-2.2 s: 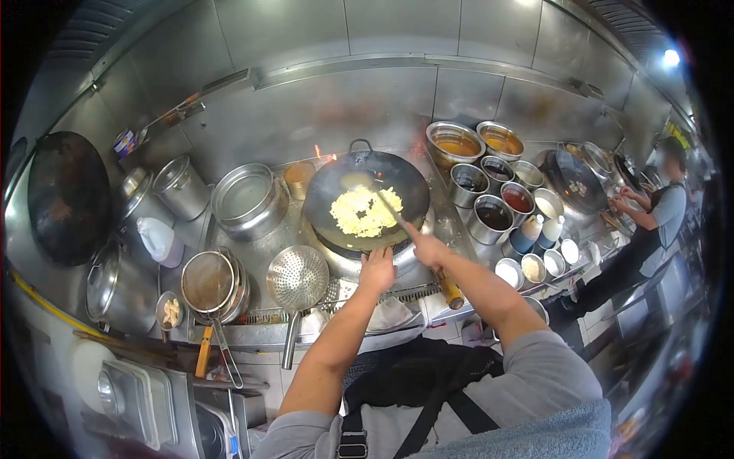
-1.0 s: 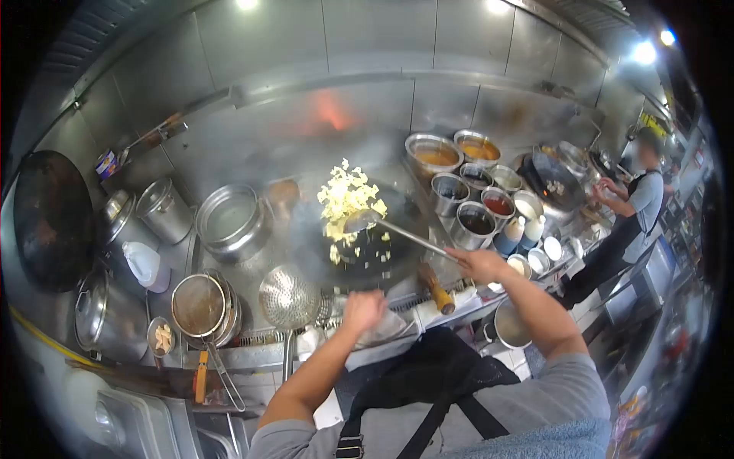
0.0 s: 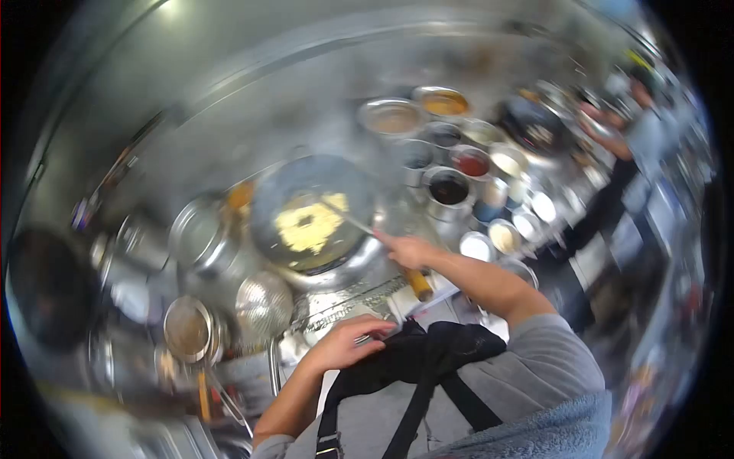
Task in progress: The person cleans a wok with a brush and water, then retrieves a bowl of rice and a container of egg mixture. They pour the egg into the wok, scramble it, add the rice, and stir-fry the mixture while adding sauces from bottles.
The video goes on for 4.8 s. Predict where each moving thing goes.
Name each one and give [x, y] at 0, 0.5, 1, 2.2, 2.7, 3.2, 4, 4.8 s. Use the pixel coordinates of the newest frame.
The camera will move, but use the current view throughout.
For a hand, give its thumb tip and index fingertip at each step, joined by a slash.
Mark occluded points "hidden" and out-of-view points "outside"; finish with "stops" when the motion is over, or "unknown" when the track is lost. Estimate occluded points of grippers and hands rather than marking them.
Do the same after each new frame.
steel rice bowl: hidden outside outside [502, 309] [259, 202] [260, 159] outside outside
steel rice bowl: hidden outside outside [583, 449] [519, 331] [507, 316] outside [593, 439]
left hand: [383, 347]/[396, 326] [408, 279]/[414, 269] outside/[539, 458] [461, 315]/[463, 302] [255, 223]/[255, 219] [248, 178]/[247, 176] outside [561, 395]/[565, 391]
right hand: [389, 253]/[376, 226] [502, 411]/[512, 395] outside outside [534, 361]/[539, 351] [525, 353]/[529, 344] outside [578, 427]/[577, 428]

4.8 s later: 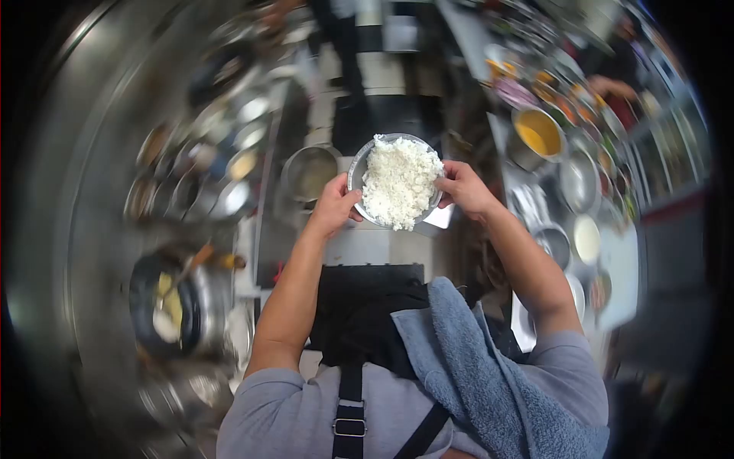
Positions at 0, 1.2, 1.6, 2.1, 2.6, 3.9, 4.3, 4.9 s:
long steel ladle with wooden handle: [183, 275] [180, 254] [157, 270] [177, 289] [185, 282] stops
steel rice bowl: [396, 180] [143, 306] [119, 310] [103, 310] [265, 214] hidden hidden hidden
pale grey wiping towel: [263, 317] [263, 317] [263, 317] [263, 317] [263, 317] [263, 317] [250, 325] [245, 314]
left hand: [361, 190]/[364, 182] [142, 323]/[141, 321] [116, 330]/[113, 329] [109, 321]/[107, 318] [244, 226]/[248, 218] [300, 348]/[297, 348] [281, 314]/[289, 312] [264, 331]/[264, 327]
right hand: [434, 180]/[435, 181] [201, 264]/[185, 252] [169, 282]/[151, 270] [186, 280]/[169, 279] [173, 339]/[175, 343] [404, 229]/[358, 209] [271, 276]/[242, 280] [280, 256]/[269, 250]

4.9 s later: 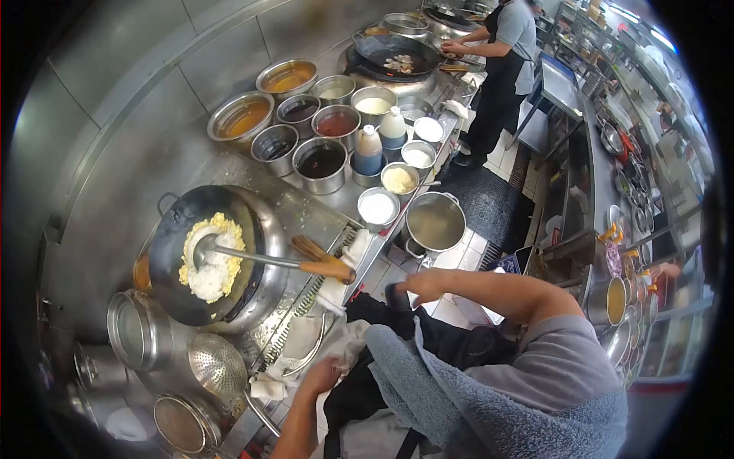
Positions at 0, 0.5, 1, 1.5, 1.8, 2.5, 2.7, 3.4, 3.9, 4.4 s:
squeeze bottle of dark sauce: [392, 131] [392, 131] [384, 97] [262, 158] [251, 168] [332, 82] [387, 81] [390, 125] stops
left hand: [339, 361]/[337, 355] [416, 130]/[383, 114] [393, 92]/[361, 89] [242, 163]/[245, 161] [226, 177]/[229, 172] [344, 68]/[309, 60] [403, 75]/[372, 60] [393, 125]/[369, 105] [248, 322]/[236, 313] outside
right hand: [416, 306]/[402, 291] [503, 246]/[500, 235] [511, 230]/[505, 222] [493, 205]/[489, 199] [490, 205]/[488, 201] [503, 225]/[500, 221] [513, 221]/[510, 217] [599, 173]/[585, 175] [473, 331]/[453, 332] [393, 408]/[374, 405]

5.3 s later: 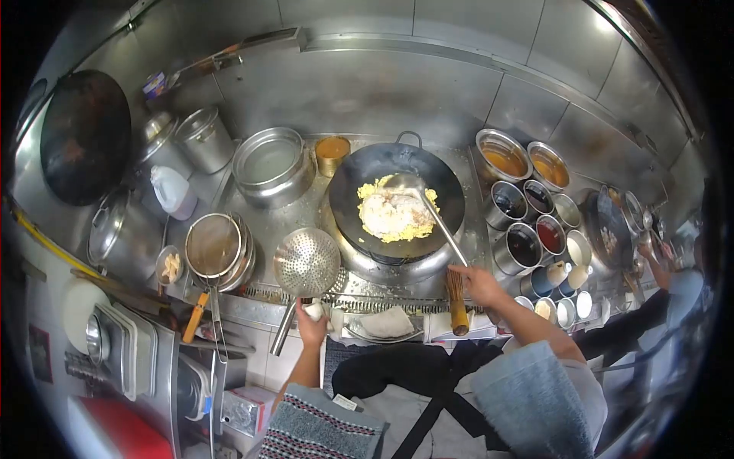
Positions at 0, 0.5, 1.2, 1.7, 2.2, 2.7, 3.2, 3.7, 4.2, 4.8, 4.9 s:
black wok with loop handles: [397, 200] [397, 200] [393, 200] [396, 200] [394, 200] [391, 209] [394, 219] [394, 203] stops
long steel ladle with wooden handle: [444, 229] [448, 118] [391, 162] [431, 148] [412, 173] [418, 177] [433, 171] [424, 164] [450, 130] [422, 137] [412, 145]
small white folded cloth: [313, 311] [348, 280] [378, 255] [377, 257] [379, 257] [377, 274] [377, 296] [382, 259] stops
left hand: [325, 315]/[301, 298] [339, 260]/[355, 265] [382, 251]/[381, 245] [383, 245]/[385, 248] [384, 249]/[386, 251] [382, 272]/[383, 269] [384, 287]/[383, 276] [386, 252]/[386, 250] stops
right hand: [463, 281]/[452, 269] [457, 66]/[455, 73] [382, 109]/[392, 119] [425, 83]/[431, 98] [424, 113]/[427, 127] [431, 106]/[436, 118] [437, 97]/[442, 111] [425, 101]/[431, 110] [441, 91]/[446, 99] [411, 90]/[418, 99] [410, 108]/[417, 118]

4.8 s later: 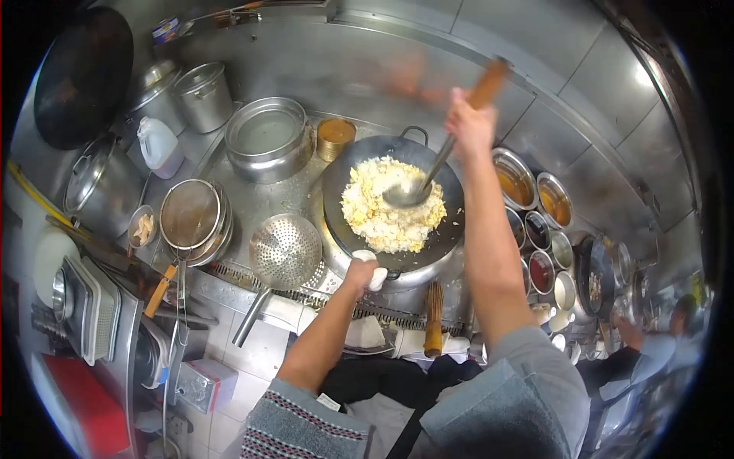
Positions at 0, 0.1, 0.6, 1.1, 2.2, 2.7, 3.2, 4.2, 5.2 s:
black wok with loop handles: [392, 204] [389, 204] [389, 219] [385, 224] [391, 202] [393, 201] [396, 202] [369, 238] [374, 232]
long steel ladle with wooden handle: [445, 149] [429, 156] [440, 192] [440, 188] [450, 156] [439, 175] [458, 190] [489, 178] [468, 223]
small white folded cloth: [370, 267] [371, 267] [366, 285] [357, 296] [363, 263] [364, 264] [363, 266] [334, 320] [353, 298]
left hand: [376, 257]/[377, 261] [378, 260]/[379, 262] [372, 282]/[374, 281] [364, 295]/[365, 290] [368, 257]/[369, 253] [369, 258]/[369, 256] [371, 262]/[371, 265] [348, 311]/[348, 301] [361, 298]/[362, 295]
right hand: [451, 95]/[455, 108] [444, 115]/[448, 129] [470, 117]/[473, 133] [474, 108]/[477, 126] [456, 101]/[460, 113] [441, 141]/[449, 154] [479, 148]/[478, 156] [540, 86]/[535, 119] [519, 117]/[514, 153]

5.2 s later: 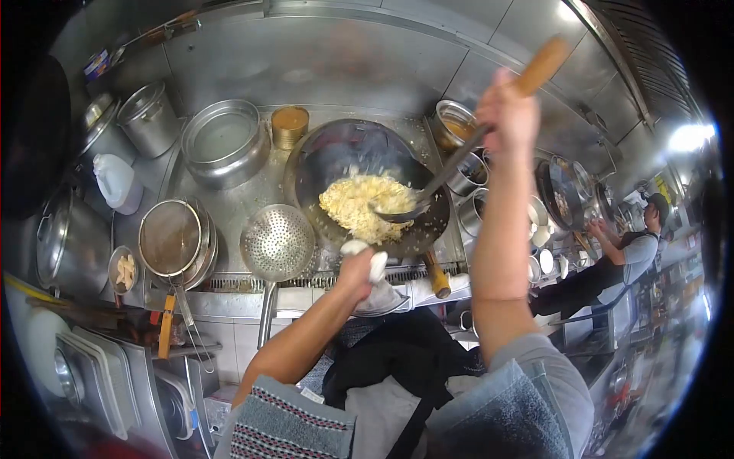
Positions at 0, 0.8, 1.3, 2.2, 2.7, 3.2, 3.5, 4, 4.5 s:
black wok with loop handles: [367, 192] [376, 191] [366, 166] [367, 167] [369, 164] [367, 166] stops
long steel ladle with wooden handle: [466, 149] [440, 104] [399, 112] [409, 132] [435, 142] [452, 121] [430, 116] [388, 123] [398, 112]
small white folded cloth: [366, 257] [368, 266] [363, 228] stops
left hand: [373, 254]/[373, 252] [372, 256]/[373, 253] [369, 220]/[365, 218] [367, 222]/[366, 219] [371, 220]/[372, 221] [367, 224]/[369, 226] stops
right hand: [487, 66]/[488, 91] [448, 46]/[451, 59] [388, 66]/[396, 82] [418, 91]/[422, 103] [459, 98]/[460, 108] [472, 78]/[472, 88] [441, 69]/[444, 80] [394, 84]/[398, 93] [404, 81]/[405, 93]

